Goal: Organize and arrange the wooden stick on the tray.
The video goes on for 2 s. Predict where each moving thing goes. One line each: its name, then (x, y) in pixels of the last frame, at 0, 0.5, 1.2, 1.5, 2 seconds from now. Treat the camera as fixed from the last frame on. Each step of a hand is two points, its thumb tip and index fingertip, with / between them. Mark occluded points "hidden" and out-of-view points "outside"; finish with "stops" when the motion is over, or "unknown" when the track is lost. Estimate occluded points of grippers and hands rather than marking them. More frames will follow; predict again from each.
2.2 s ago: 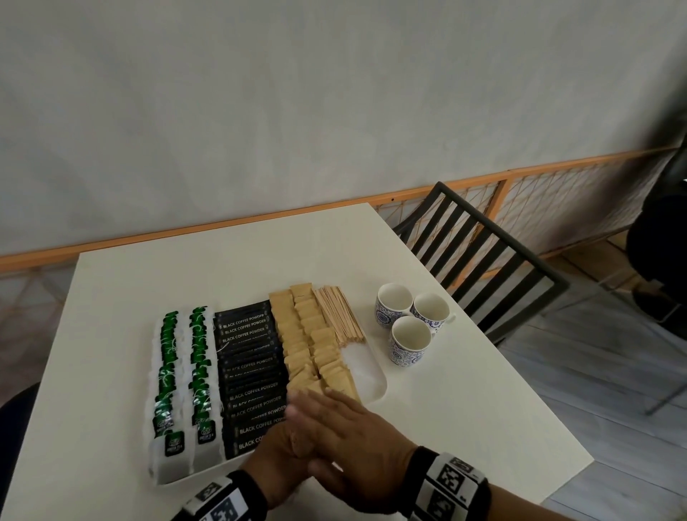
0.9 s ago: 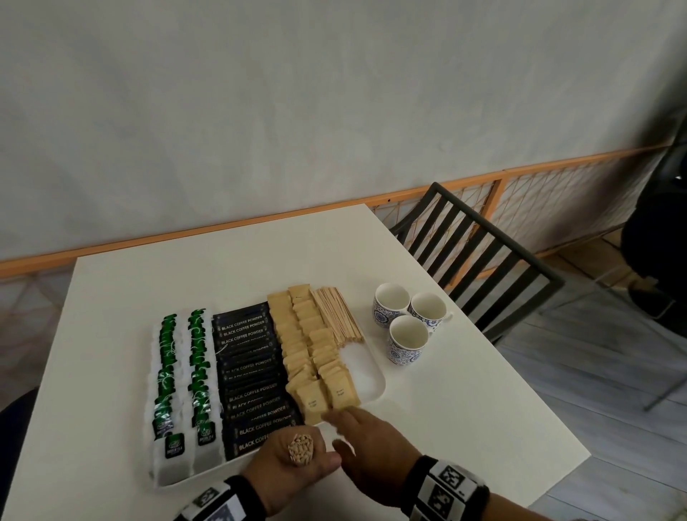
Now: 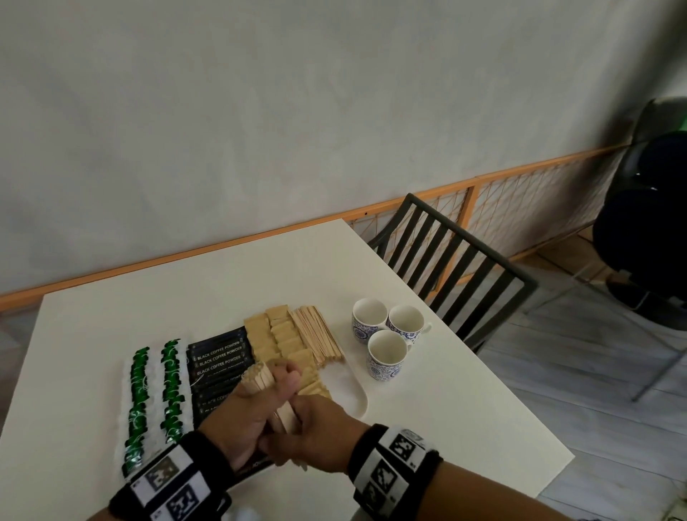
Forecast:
bundle of wooden stir sticks: (275, 405) (321, 373) (331, 368) stops
left hand: (305, 377)/(301, 375) (248, 359)/(254, 353) (125, 415)/(142, 415) (124, 422)/(139, 418) (113, 430)/(132, 424)
right hand: (262, 444)/(270, 443) (312, 384)/(316, 384) (329, 376)/(342, 374) (335, 376)/(343, 373) (337, 377)/(345, 366)

